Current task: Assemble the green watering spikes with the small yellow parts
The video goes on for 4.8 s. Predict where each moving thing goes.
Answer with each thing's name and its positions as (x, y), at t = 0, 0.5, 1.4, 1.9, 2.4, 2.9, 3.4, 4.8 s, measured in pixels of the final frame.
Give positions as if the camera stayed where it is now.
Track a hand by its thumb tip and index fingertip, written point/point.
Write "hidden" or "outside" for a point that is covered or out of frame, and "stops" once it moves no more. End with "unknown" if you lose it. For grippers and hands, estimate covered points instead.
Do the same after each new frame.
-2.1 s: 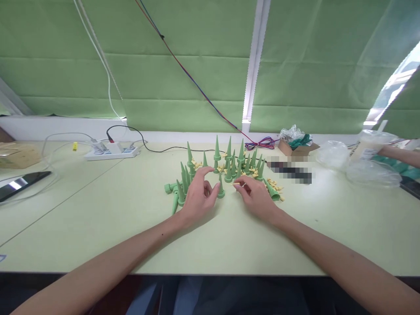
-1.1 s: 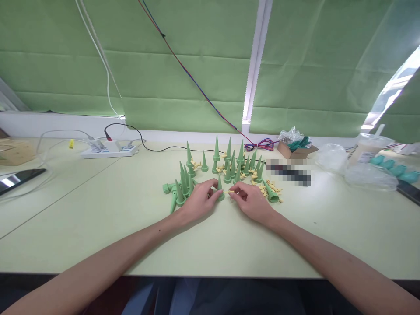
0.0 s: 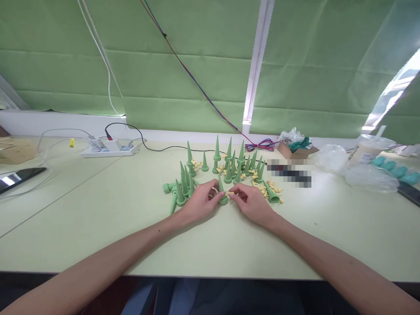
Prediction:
green watering spike: (222, 192) (221, 191) (222, 191) (225, 193) (228, 191) (229, 190) (227, 196) (228, 185)
small yellow valve part: (229, 194) (230, 193) (230, 194) (231, 195) (234, 191) (234, 187) stops
left hand: (226, 192)/(216, 197) (226, 190)/(217, 195) (226, 193)/(221, 197) (227, 196)/(228, 193) (226, 195)/(231, 188) (223, 185)/(221, 203) (228, 190)/(222, 202) (223, 187)/(222, 192)
right hand: (231, 194)/(230, 197) (231, 194)/(231, 198) (232, 194)/(232, 199) (233, 190)/(239, 200) (235, 184)/(243, 198) (237, 183)/(240, 193) stops

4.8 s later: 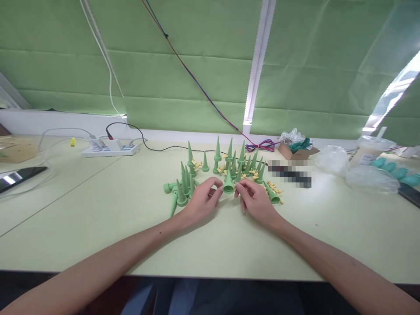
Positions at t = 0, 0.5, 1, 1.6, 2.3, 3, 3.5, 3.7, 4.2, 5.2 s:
green watering spike: (228, 185) (225, 192) (225, 193) (227, 189) (229, 187) (230, 194) (230, 197) (230, 194) (231, 191) (224, 194)
small yellow valve part: (236, 186) (231, 194) (231, 195) (232, 194) (234, 187) (234, 192) (236, 192) (237, 194) (238, 196) (230, 195)
left hand: (223, 187)/(222, 192) (226, 187)/(220, 201) (228, 191)/(219, 201) (226, 194)/(226, 198) (224, 185)/(221, 195) (228, 190)/(225, 201) (231, 196)/(223, 200) (228, 196)/(226, 197) (225, 196)/(234, 188) (227, 190)/(221, 200)
right hand: (237, 184)/(238, 194) (233, 191)/(231, 198) (233, 192)/(236, 202) (234, 189)/(241, 202) (235, 186)/(236, 194) (235, 189)/(234, 196) (237, 188)/(244, 201) (236, 187)/(244, 200) (234, 186)/(243, 200) (232, 192)/(235, 202)

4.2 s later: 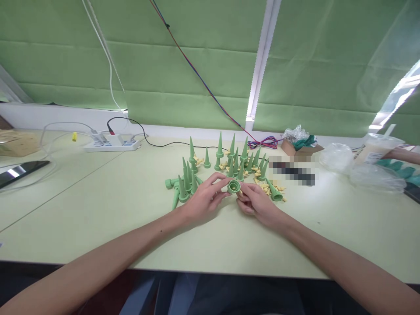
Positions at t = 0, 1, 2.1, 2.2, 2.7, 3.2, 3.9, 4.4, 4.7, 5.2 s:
small yellow valve part: (240, 192) (232, 191) (235, 190) (236, 190) (235, 185) (234, 187) (238, 190) (239, 193) (237, 192) (236, 190)
left hand: (227, 192)/(237, 185) (230, 186)/(223, 196) (229, 191)/(231, 190) (229, 190)/(232, 188) (229, 181)/(226, 197) (232, 187)/(228, 198) (234, 197)/(224, 195) (222, 193)/(234, 189) (220, 193)/(230, 188) (228, 181)/(226, 195)
right hand: (237, 182)/(246, 197) (234, 189)/(237, 198) (234, 184)/(240, 199) (236, 183)/(241, 198) (238, 184)/(240, 194) (237, 186)/(239, 195) (239, 184)/(247, 198) (238, 184)/(246, 199) (237, 184)/(244, 199) (237, 185)/(243, 197)

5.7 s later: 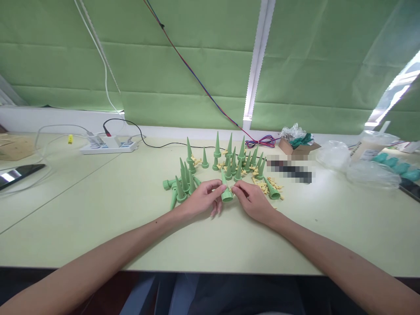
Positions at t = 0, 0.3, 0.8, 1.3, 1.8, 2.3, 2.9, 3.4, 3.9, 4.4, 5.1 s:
left hand: (228, 185)/(222, 196) (229, 188)/(223, 197) (229, 190)/(222, 197) (226, 189)/(222, 196) (225, 191)/(220, 190) (224, 182)/(221, 200) (228, 186)/(224, 202) (231, 190)/(225, 200) (227, 193)/(233, 183) (225, 187)/(223, 188) (228, 184)/(227, 198)

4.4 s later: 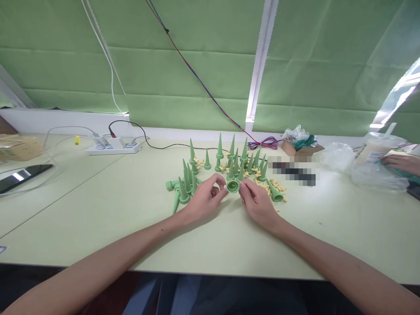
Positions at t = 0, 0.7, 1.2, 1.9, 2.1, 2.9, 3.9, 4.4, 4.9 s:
green watering spike: (233, 186) (229, 196) (229, 193) (231, 187) (231, 186) (232, 196) (236, 197) (232, 188) (229, 192)
left hand: (228, 189)/(226, 190) (231, 186)/(230, 199) (233, 191)/(226, 200) (230, 188)/(225, 190) (226, 182)/(225, 201) (232, 191)/(227, 203) (225, 197)/(233, 194) (227, 185)/(224, 193) (233, 191)/(226, 200)

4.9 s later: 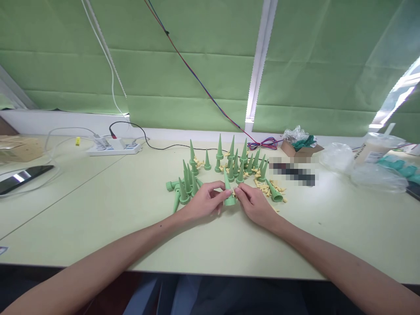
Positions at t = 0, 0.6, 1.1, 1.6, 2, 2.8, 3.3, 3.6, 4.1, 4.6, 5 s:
green watering spike: (228, 192) (229, 192) (234, 195) (234, 188) (232, 195) (233, 200) (232, 195) (231, 191) (229, 196) stops
left hand: (233, 191)/(226, 201) (232, 196)/(222, 203) (229, 200)/(235, 195) (228, 185)/(225, 193) (231, 186)/(227, 202) (233, 192)/(223, 202) (234, 194)/(228, 194) (233, 191)/(230, 195) (235, 187)/(224, 194) (234, 189)/(226, 196) (233, 189)/(228, 198)

